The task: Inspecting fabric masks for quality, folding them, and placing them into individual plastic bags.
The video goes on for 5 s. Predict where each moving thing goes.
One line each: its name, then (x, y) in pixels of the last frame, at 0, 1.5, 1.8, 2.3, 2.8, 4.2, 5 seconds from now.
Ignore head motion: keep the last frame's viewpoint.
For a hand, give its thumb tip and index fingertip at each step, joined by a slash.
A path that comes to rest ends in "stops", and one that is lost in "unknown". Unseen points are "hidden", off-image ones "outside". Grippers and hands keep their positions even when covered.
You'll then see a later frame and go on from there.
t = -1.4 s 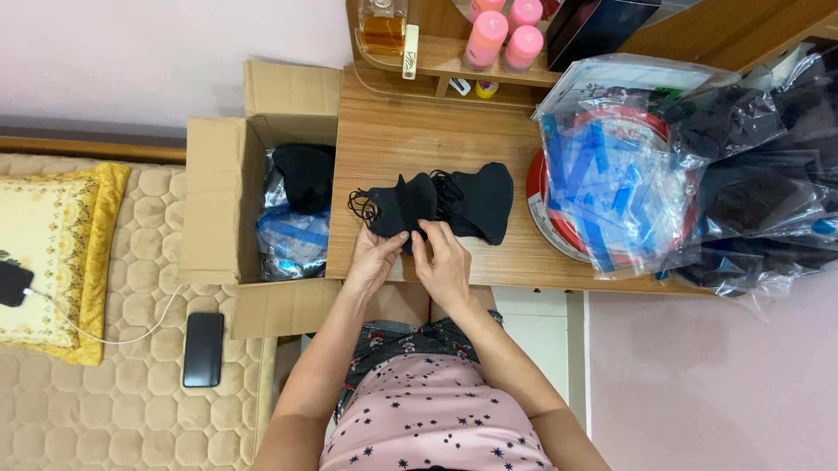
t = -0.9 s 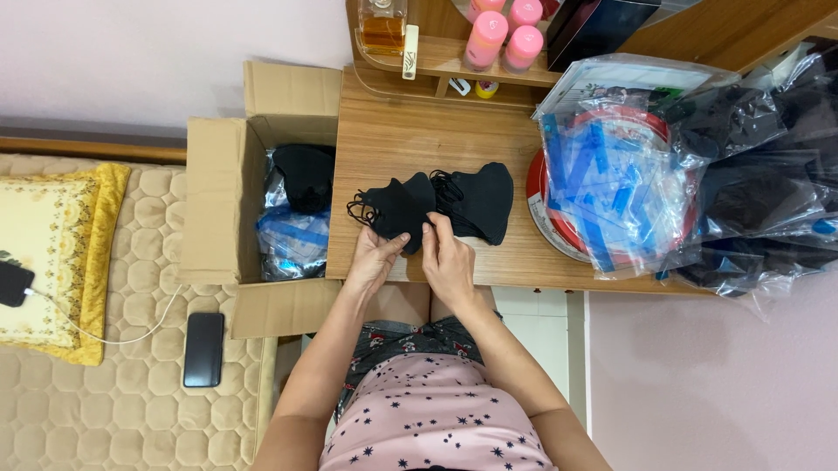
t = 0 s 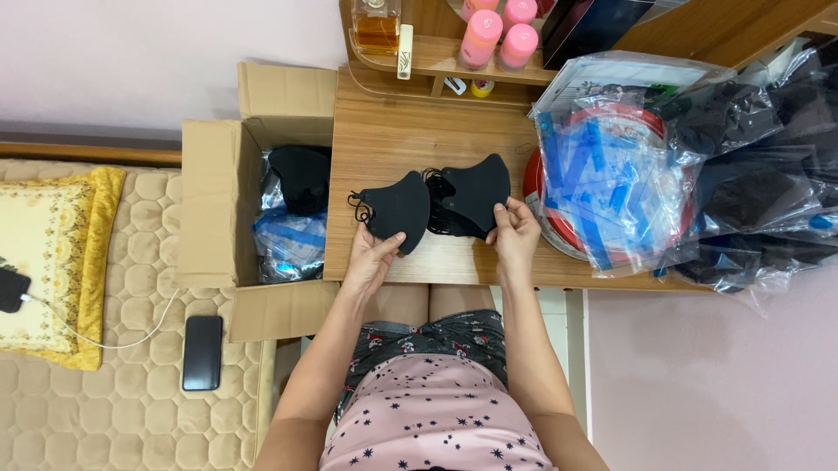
black fabric mask: (398, 209) (401, 210) (401, 211) (399, 210) (393, 209) (478, 192) (478, 195)
right hand: (501, 206)/(501, 199) (481, 214)/(475, 201) (439, 222)/(438, 205) (423, 234)/(427, 203) (413, 233)/(413, 225) (501, 205)/(498, 199) (497, 213)/(494, 195)

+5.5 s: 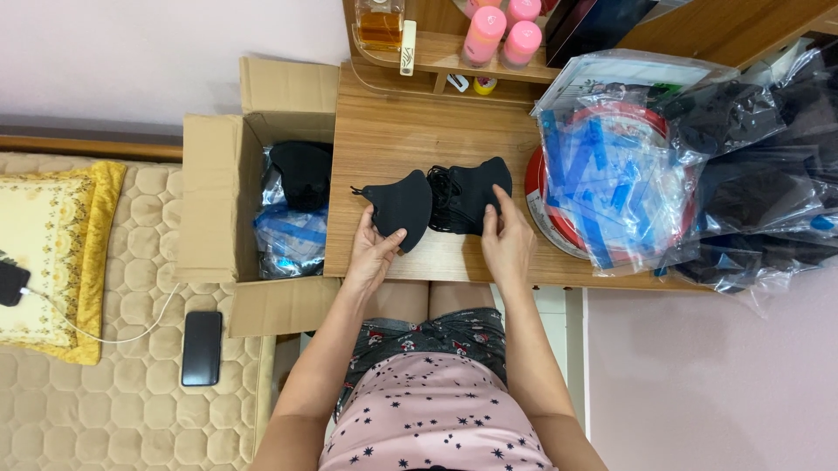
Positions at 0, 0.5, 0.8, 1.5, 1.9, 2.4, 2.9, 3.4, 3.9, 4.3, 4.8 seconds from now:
black fabric mask: (401, 208) (401, 208) (398, 207) (464, 174) (484, 194) hidden hidden hidden hidden hidden hidden
stack of black fabric masks: (469, 205) (469, 205) (469, 205) (469, 205) (469, 205) (480, 199) (491, 200) (487, 200) (485, 198) (485, 208) (488, 217)
left hand: (406, 233)/(385, 202) (406, 234)/(384, 203) (406, 234)/(381, 201) (407, 233)/(384, 195) (406, 230)/(390, 196) (449, 204)/(447, 176) (473, 210)/(474, 172) (467, 214)/(471, 172) (469, 213)/(473, 167) (468, 220)/(485, 182) (466, 237)/(496, 178)
right hand: (491, 209)/(491, 189) (424, 227)/(427, 225) (422, 228)/(420, 223) (490, 195)/(490, 194) (507, 203)/(510, 195) (506, 208)/(515, 194) (486, 214)/(516, 200) (475, 214)/(500, 205) (478, 216)/(518, 188) (472, 228)/(505, 188) (476, 237)/(495, 194)

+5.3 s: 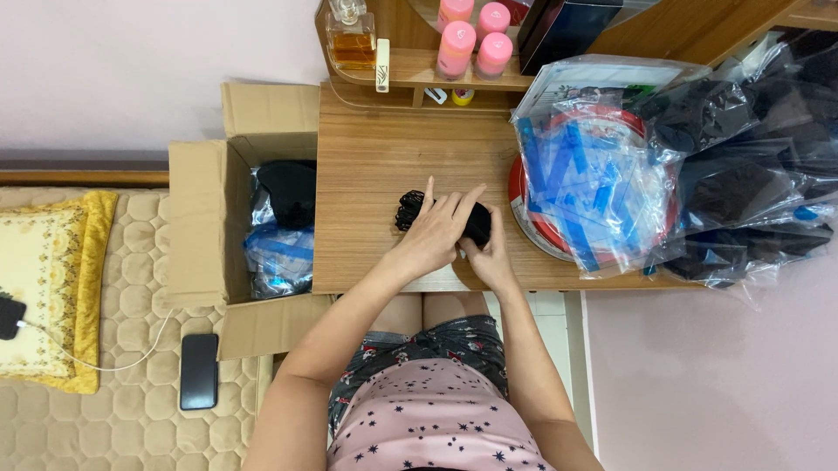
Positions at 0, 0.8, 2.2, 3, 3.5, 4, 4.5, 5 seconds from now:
stack of black fabric masks: (458, 220) (439, 208) (462, 209) (479, 244) (546, 236) (622, 185) (564, 196) (455, 225)
clear plastic bag with blue strip: hidden hidden hidden (561, 164) (514, 156) (487, 157) (400, 213) (386, 204)
left hand: (444, 239)/(480, 184) (416, 208)/(403, 197) (474, 269)/(480, 260) (529, 149)/(531, 144) (483, 149)/(482, 148) (458, 149)/(456, 144) (360, 200)/(344, 184) (420, 239)/(412, 231)
right hand: (460, 242)/(469, 209) (431, 223)/(475, 203) (457, 212)/(470, 218) (462, 239)/(473, 225) (534, 249)/(547, 220) (624, 170)/(624, 184) (554, 196)/(572, 187) (443, 235)/(457, 218)

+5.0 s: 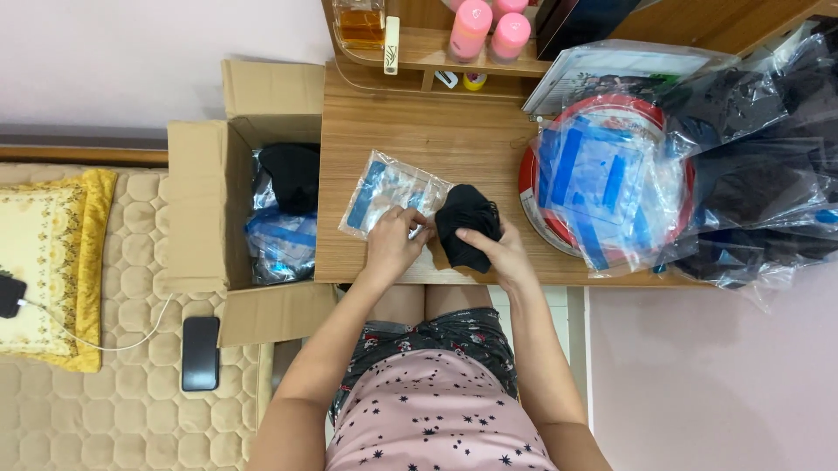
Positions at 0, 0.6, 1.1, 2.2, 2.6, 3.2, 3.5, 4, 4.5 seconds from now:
stack of black fabric masks: (467, 225) (457, 237) (461, 222) (452, 229) (434, 217) (436, 187) (459, 211) (467, 224) (479, 245)
clear plastic bag with blue strip: (394, 199) (405, 188) (418, 189) (425, 217) (431, 217) (440, 191) (456, 214) (462, 220) (474, 242)
left hand: (429, 236)/(421, 227) (426, 221)/(427, 218) (454, 235)/(457, 236) (431, 226)/(425, 219) (434, 219)/(433, 218) (414, 191)/(426, 195) (461, 229)/(493, 241) (455, 248)/(441, 186) (463, 246)/(453, 223)
right hand: (454, 234)/(469, 216) (440, 248)/(454, 223) (457, 233)/(467, 215) (463, 218)/(471, 198) (465, 230)/(469, 207) (431, 252)/(484, 197) (487, 216)/(492, 189) (495, 233)/(484, 207) (463, 256)/(487, 213)

